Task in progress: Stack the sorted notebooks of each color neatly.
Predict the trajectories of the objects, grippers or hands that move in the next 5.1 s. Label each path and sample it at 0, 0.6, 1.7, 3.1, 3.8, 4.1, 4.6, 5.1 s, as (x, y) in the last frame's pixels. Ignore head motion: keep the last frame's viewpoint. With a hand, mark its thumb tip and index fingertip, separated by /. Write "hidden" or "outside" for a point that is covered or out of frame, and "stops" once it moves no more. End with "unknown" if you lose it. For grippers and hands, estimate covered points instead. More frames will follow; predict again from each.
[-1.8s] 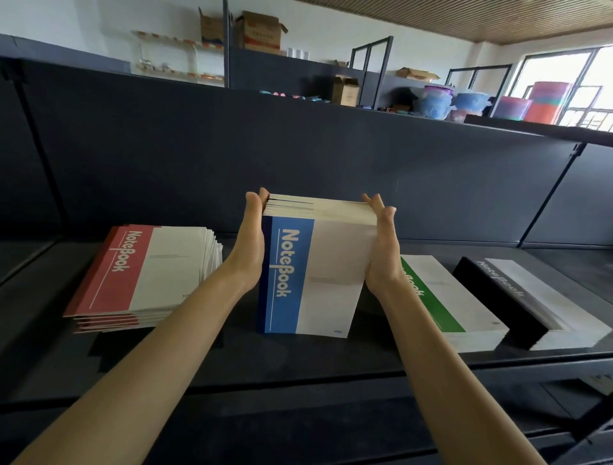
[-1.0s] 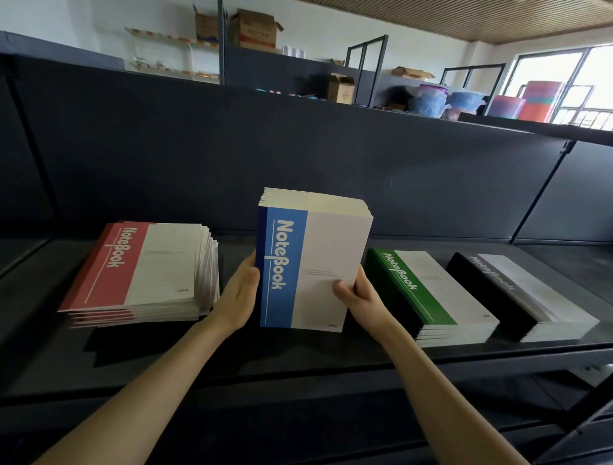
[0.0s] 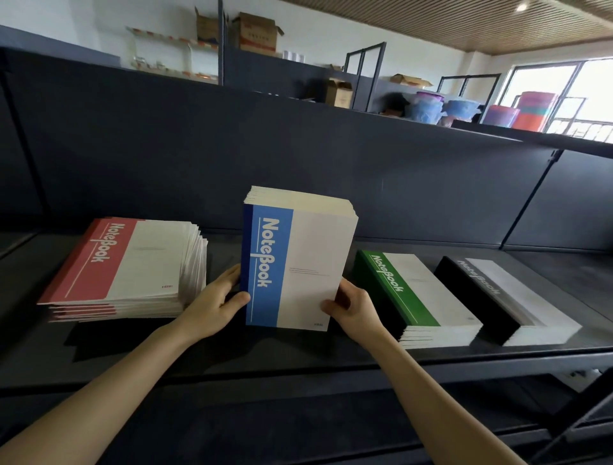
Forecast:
stack of blue and white notebooks: (298, 261) (298, 248) (295, 290) (288, 294) (302, 293) stops
left hand: (250, 292)/(255, 261) (261, 260)/(262, 264) (265, 290)/(255, 300) (243, 284)/(249, 300) (134, 233)/(144, 220) (90, 242)/(84, 259) (105, 252)/(103, 259) (114, 242)/(107, 259)
right hand: (322, 303)/(319, 273) (331, 265)/(328, 263) (329, 296)/(333, 301) (331, 290)/(325, 292) (204, 255)/(222, 242) (169, 263)/(205, 268) (172, 265)/(185, 270) (175, 258)/(190, 269)

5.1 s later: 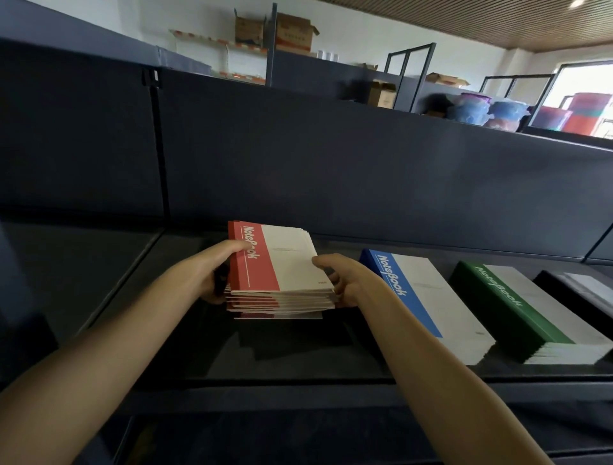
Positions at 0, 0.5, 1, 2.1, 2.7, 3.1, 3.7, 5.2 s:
stack of red and white notebooks: (279, 267) (285, 264) (285, 260) (273, 255) (269, 251) stops
left hand: (258, 247)/(244, 262) (270, 251)/(261, 263) (273, 253)/(264, 251) (248, 242)/(240, 211) (242, 208)/(230, 175) (240, 197)/(229, 158) (248, 198)/(239, 178) (228, 180)/(238, 179)
right hand: (309, 264)/(316, 274) (313, 258)/(320, 268) (308, 257)/(317, 263) (280, 270)/(304, 242) (282, 254)/(301, 221) (298, 206)/(302, 189) (311, 187)/(305, 185) (316, 184)/(303, 183)

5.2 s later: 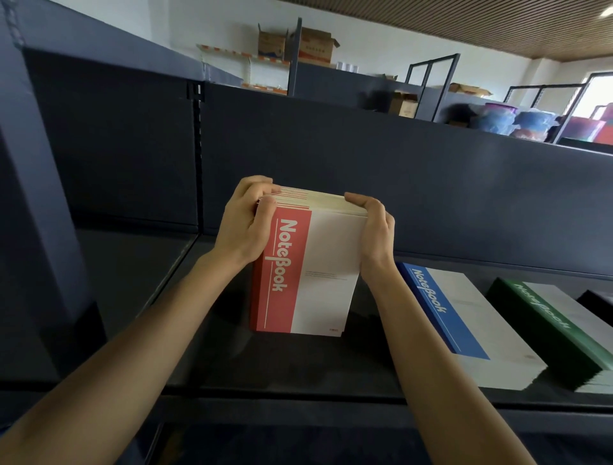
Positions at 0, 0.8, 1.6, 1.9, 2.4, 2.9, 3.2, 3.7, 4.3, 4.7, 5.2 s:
stack of red and white notebooks: (306, 264) (308, 261) (308, 262) (308, 261) (307, 260) (308, 255) (312, 247) (318, 289) (323, 302) (323, 306) (324, 308)
left hand: (275, 192)/(278, 190) (262, 183)/(288, 193) (269, 268)/(271, 240) (280, 291)/(275, 252) (275, 295)/(274, 257) (273, 283)/(276, 256) (287, 257)/(276, 257) (297, 284)/(282, 295) (302, 295)/(287, 304) (300, 293)/(283, 310) (271, 272)/(302, 294)
right hand: (358, 196)/(346, 195) (380, 199)/(359, 190) (347, 264)/(329, 261) (333, 311)/(331, 270) (323, 312)/(329, 269) (333, 298)/(330, 269) (345, 275)/(344, 272) (352, 298)/(362, 303) (356, 310)/(362, 312) (357, 312)/(363, 317) (376, 291)/(358, 307)

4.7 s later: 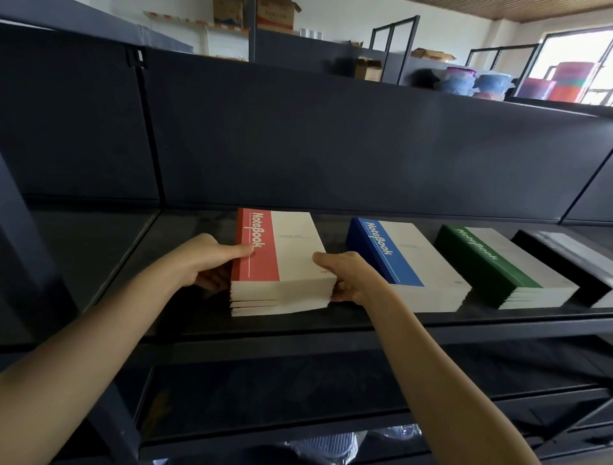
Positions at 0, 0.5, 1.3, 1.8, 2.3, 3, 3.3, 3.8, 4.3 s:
left hand: (258, 247)/(244, 265) (227, 229)/(258, 246) (223, 234)/(256, 243) (262, 284)/(264, 266) (243, 296)/(236, 279) (245, 301)/(236, 279) (245, 304)/(237, 289) (247, 304)/(236, 288) (245, 273)/(226, 250)
right hand: (311, 260)/(319, 265) (328, 240)/(313, 256) (330, 238)/(309, 255) (320, 275)/(316, 272) (320, 296)/(320, 278) (319, 298)/(321, 276) (320, 300)/(323, 275) (320, 300)/(323, 274) (327, 277)/(326, 261)

